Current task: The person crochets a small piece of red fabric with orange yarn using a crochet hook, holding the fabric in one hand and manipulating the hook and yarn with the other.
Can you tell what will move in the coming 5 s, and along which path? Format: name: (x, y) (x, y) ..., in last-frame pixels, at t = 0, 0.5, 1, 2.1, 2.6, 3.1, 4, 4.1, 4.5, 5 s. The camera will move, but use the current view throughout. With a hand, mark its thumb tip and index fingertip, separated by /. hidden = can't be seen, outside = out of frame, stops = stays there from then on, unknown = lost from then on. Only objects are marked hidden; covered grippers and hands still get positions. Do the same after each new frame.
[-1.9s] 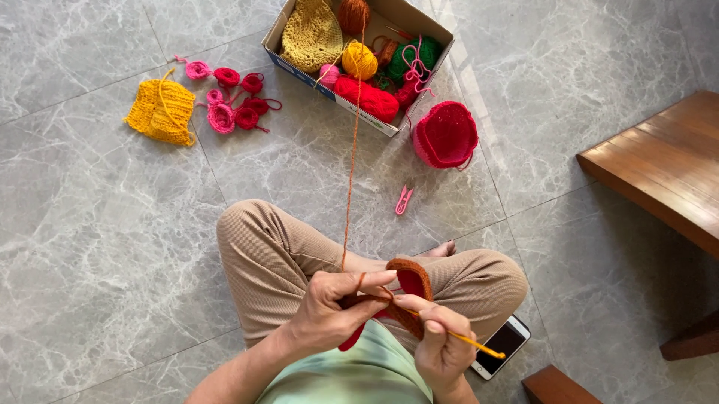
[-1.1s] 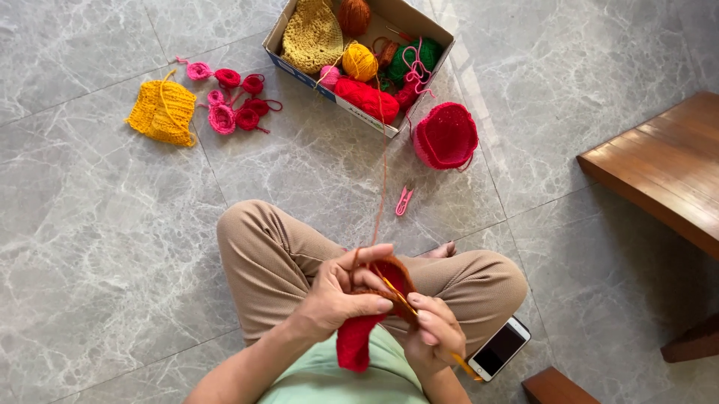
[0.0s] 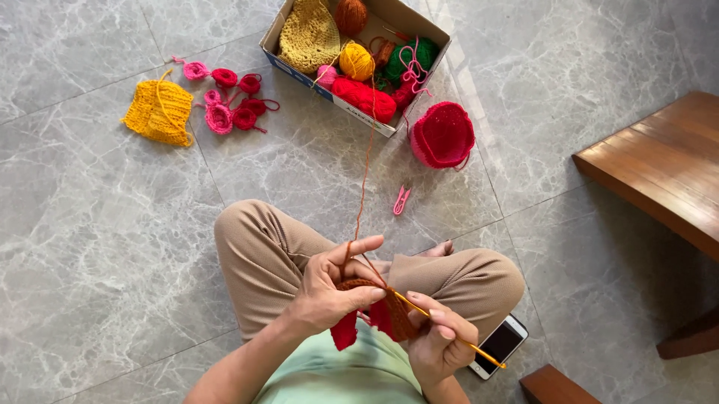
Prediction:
golden crochet hook: (445, 327) (416, 317) (452, 325) (425, 329) (435, 291) (441, 302) (410, 317) (410, 319) (456, 326) (429, 320)
red crocheted piece with orange edging: (374, 306) (377, 305) (369, 309) (386, 298) (370, 305) (367, 302) (369, 301) (371, 307) (370, 300) (377, 310)
left hand: (377, 296)/(380, 241) (394, 312)/(391, 248) (374, 303)/(384, 253) (383, 315)/(392, 257) (378, 314)/(390, 269) (374, 308)/(390, 272) (393, 311)/(392, 243) (391, 315)/(399, 251) (383, 305)/(396, 269) (397, 309)/(390, 247)
right hand: (444, 335)/(440, 318) (405, 315)/(408, 306) (458, 336)/(445, 319) (417, 323)/(419, 315) (450, 290)/(432, 288) (447, 305)/(432, 298) (401, 314)/(404, 308) (398, 321)/(402, 313) (467, 335)/(448, 316) (418, 311)/(420, 303)

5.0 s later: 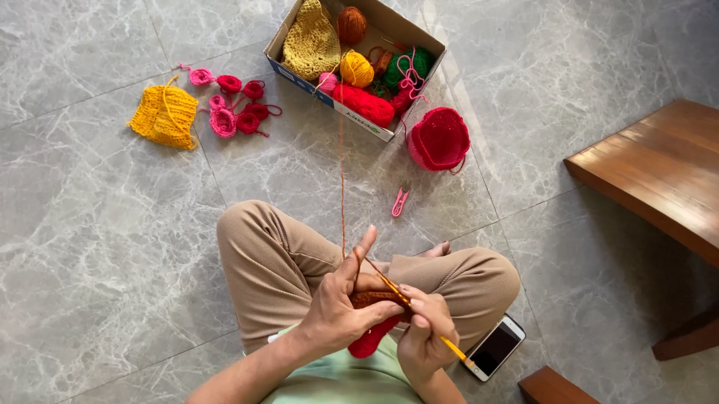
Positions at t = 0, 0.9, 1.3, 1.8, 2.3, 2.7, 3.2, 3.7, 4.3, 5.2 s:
golden crochet hook: (426, 321) (448, 319) (424, 322) (441, 321) (443, 329) (445, 332) (453, 338) (445, 310) (429, 289) (425, 301)
red crocheted piece with orange edging: (375, 312) (377, 313) (375, 302) (358, 314) (367, 315) (364, 317) (372, 318) (375, 312) (380, 319) (379, 323)
left hand: (394, 311)/(387, 250) (388, 305)/(387, 244) (387, 314)/(389, 249) (362, 325)/(393, 280) (374, 318)/(385, 263) (368, 320)/(386, 272) (378, 322)/(388, 277) (383, 316)/(394, 265) (371, 318)/(389, 263) (380, 322)/(385, 260)
right hand: (415, 313)/(417, 305) (456, 331)/(443, 314) (417, 331)/(414, 313) (452, 328)/(436, 318) (447, 338)/(435, 323) (452, 342)/(438, 327) (459, 347)/(445, 331) (461, 314)/(440, 307) (443, 285)/(427, 291) (442, 305)/(425, 296)

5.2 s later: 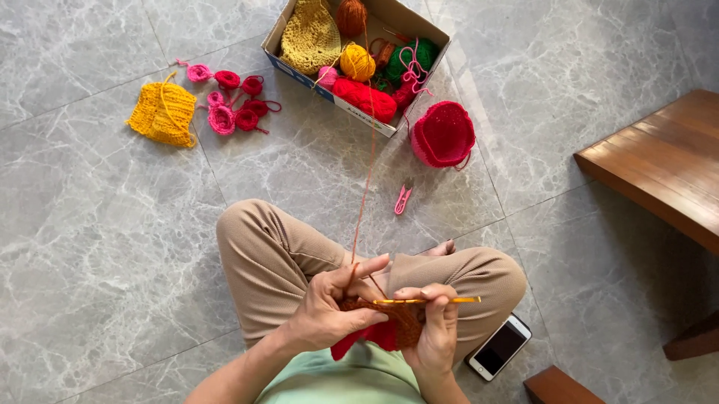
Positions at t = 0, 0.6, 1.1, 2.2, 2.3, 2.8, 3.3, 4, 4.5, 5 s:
golden crochet hook: (427, 301) (439, 308) (443, 321) (453, 319) (447, 315) (432, 328) (446, 332) (411, 322) (447, 331) (432, 321)
red crocheted piece with orange edging: (380, 323) (380, 319) (382, 314) (383, 324) (382, 322) (385, 310) (379, 322) (383, 302) (362, 319) (382, 301)
left hand: (381, 322)/(386, 260) (370, 317)/(388, 276) (371, 316)/(390, 277) (378, 307)/(394, 275) (379, 308)/(396, 272) (398, 309)/(377, 228) (382, 315)/(377, 228) (393, 317)/(383, 240) (363, 320)/(389, 270) (385, 309)/(389, 246)
right hand: (444, 304)/(428, 295) (449, 308)/(435, 307) (435, 319)/(427, 313) (468, 327)/(451, 317) (461, 322)/(445, 313) (430, 334)/(427, 318) (448, 341)/(441, 324) (397, 322)/(402, 316) (461, 340)/(444, 328) (425, 319)/(425, 306)

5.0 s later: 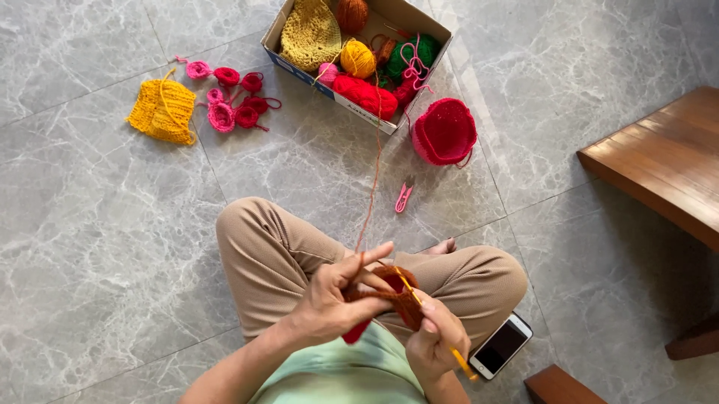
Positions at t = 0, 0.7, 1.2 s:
golden crochet hook: (434, 321) (440, 300) (446, 306)
red crocheted piece with orange edging: (383, 301) (381, 323) (380, 324)
left hand: (386, 308)/(391, 246) (377, 321)/(388, 255) (376, 320)/(391, 266)
right hand: (427, 318)/(427, 305) (458, 304)/(438, 301) (458, 308)/(441, 304)

